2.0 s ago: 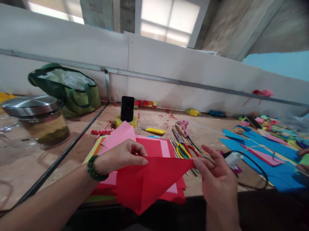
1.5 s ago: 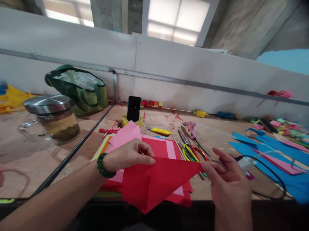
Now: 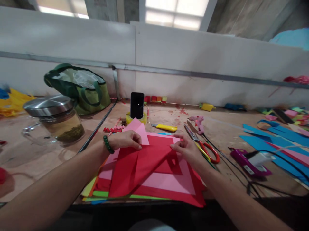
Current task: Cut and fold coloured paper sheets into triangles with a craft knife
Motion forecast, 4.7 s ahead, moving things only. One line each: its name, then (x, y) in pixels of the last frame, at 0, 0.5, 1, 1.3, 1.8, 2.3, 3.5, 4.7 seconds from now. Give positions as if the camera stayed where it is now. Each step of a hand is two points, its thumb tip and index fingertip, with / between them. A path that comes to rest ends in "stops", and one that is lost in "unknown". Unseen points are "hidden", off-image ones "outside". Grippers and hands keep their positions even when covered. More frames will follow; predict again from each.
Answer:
red paper sheet: (138, 166) (137, 170) (137, 171) (137, 172) (135, 182) (134, 162) (138, 168) (156, 157)
left hand: (143, 149)/(138, 149) (139, 152)/(139, 154) (148, 153)/(162, 156) (158, 155)/(164, 157) (161, 162)/(163, 158) (156, 173)/(159, 164) (106, 227)/(137, 196) (152, 179)/(152, 176)
right hand: (171, 144)/(173, 137) (169, 150)/(170, 141) (169, 150)/(171, 141) (169, 150)/(171, 142) (169, 150)/(171, 142) (168, 150)/(171, 142) (168, 149)/(171, 140) (191, 187)/(195, 188)

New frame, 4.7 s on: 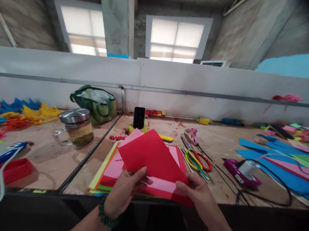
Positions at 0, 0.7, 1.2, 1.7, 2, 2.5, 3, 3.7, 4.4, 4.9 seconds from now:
red paper sheet: (151, 156) (151, 170) (149, 175) (151, 163) stops
left hand: (146, 170)/(147, 172) (138, 163)/(147, 158) (129, 176)/(142, 173) (139, 162)/(131, 165) (139, 164)/(130, 167) (138, 165)/(129, 169) (138, 165)/(129, 169) (137, 165)/(129, 169) (138, 166)/(129, 170) (140, 170)/(149, 166)
right hand: (177, 181)/(182, 184) (167, 164)/(161, 162) (170, 181)/(161, 177) (161, 165)/(171, 173) (160, 165)/(169, 172) stops

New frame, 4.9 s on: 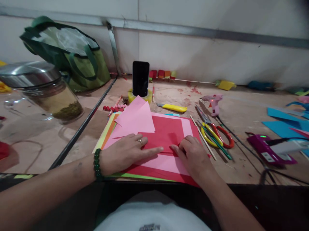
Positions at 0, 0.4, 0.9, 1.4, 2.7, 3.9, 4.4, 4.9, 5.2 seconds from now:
red paper sheet: (158, 142) (158, 142) (157, 144) (155, 143) (157, 143) (172, 149) (171, 149) (172, 150) (180, 154)
green craft knife: (218, 144) (218, 144) (218, 144) (218, 144) (219, 140) (209, 149) (207, 149) (203, 144) (205, 156)
left hand: (146, 151)/(157, 146) (146, 151)/(158, 149) (132, 155)/(147, 153) (143, 168)/(146, 160) (142, 164)/(147, 153) (167, 158)/(160, 140) (169, 159)/(158, 142) (169, 157)/(164, 142) (180, 154)/(171, 152)
right hand: (173, 145)/(180, 153) (165, 156)/(161, 154) (188, 158)/(176, 157) (172, 162)/(168, 162) (218, 143)/(219, 143) (222, 157)/(214, 151) (218, 156)/(211, 150) (214, 150)/(207, 145) (216, 158)/(205, 154)

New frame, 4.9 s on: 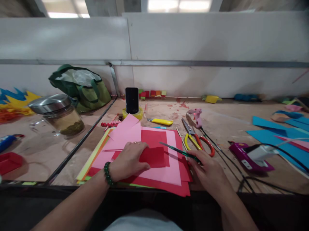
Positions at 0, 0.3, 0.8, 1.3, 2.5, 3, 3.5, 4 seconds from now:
red paper sheet: (153, 158) (156, 160) (157, 164) (159, 165) (160, 166) (161, 165) (162, 163) (164, 162)
green craft knife: (182, 153) (183, 163) (185, 173) (191, 177) (185, 181) (178, 181) (169, 179) (172, 179)
left hand: (150, 165)/(148, 151) (157, 160)/(151, 160) (156, 167)/(168, 158) (156, 168)/(168, 161) (155, 168)/(169, 161) unknown
right hand: (190, 157)/(186, 153) (191, 165)/(184, 162) (194, 175)/(184, 171) (200, 179)/(193, 176) (197, 185)/(190, 181) (190, 186)/(183, 181) (182, 184)/(175, 179) (186, 184)/(180, 181)

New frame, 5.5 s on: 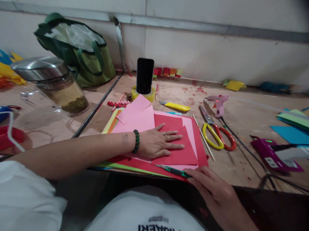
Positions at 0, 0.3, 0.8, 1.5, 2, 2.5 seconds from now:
red paper sheet: (180, 151) (181, 152) (183, 150) (179, 149) (174, 146) (176, 143)
green craft knife: (175, 171) (170, 175) (217, 141) (220, 146) (230, 154) (230, 154)
red paper strip: hidden hidden hidden (174, 138) (140, 108) hidden
left hand: (172, 154)/(184, 148) (172, 154)/(185, 148) (180, 169)/(173, 143) (176, 164)/(175, 133) (146, 107)/(144, 97) unknown
right hand: (194, 178)/(184, 173) (192, 184)/(182, 177) (230, 150)/(224, 143) (220, 150)/(218, 145) (210, 152)/(208, 143) (184, 145)/(191, 150)

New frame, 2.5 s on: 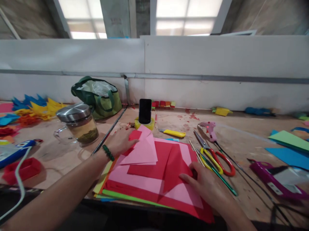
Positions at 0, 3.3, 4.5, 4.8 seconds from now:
red paper sheet: (175, 169) (138, 149) stops
red paper sheet: (158, 160) (167, 181) (164, 169) (163, 169)
right hand: (183, 172)/(191, 177) (200, 203)/(190, 197) (166, 164)/(172, 162) (165, 163)/(171, 163)

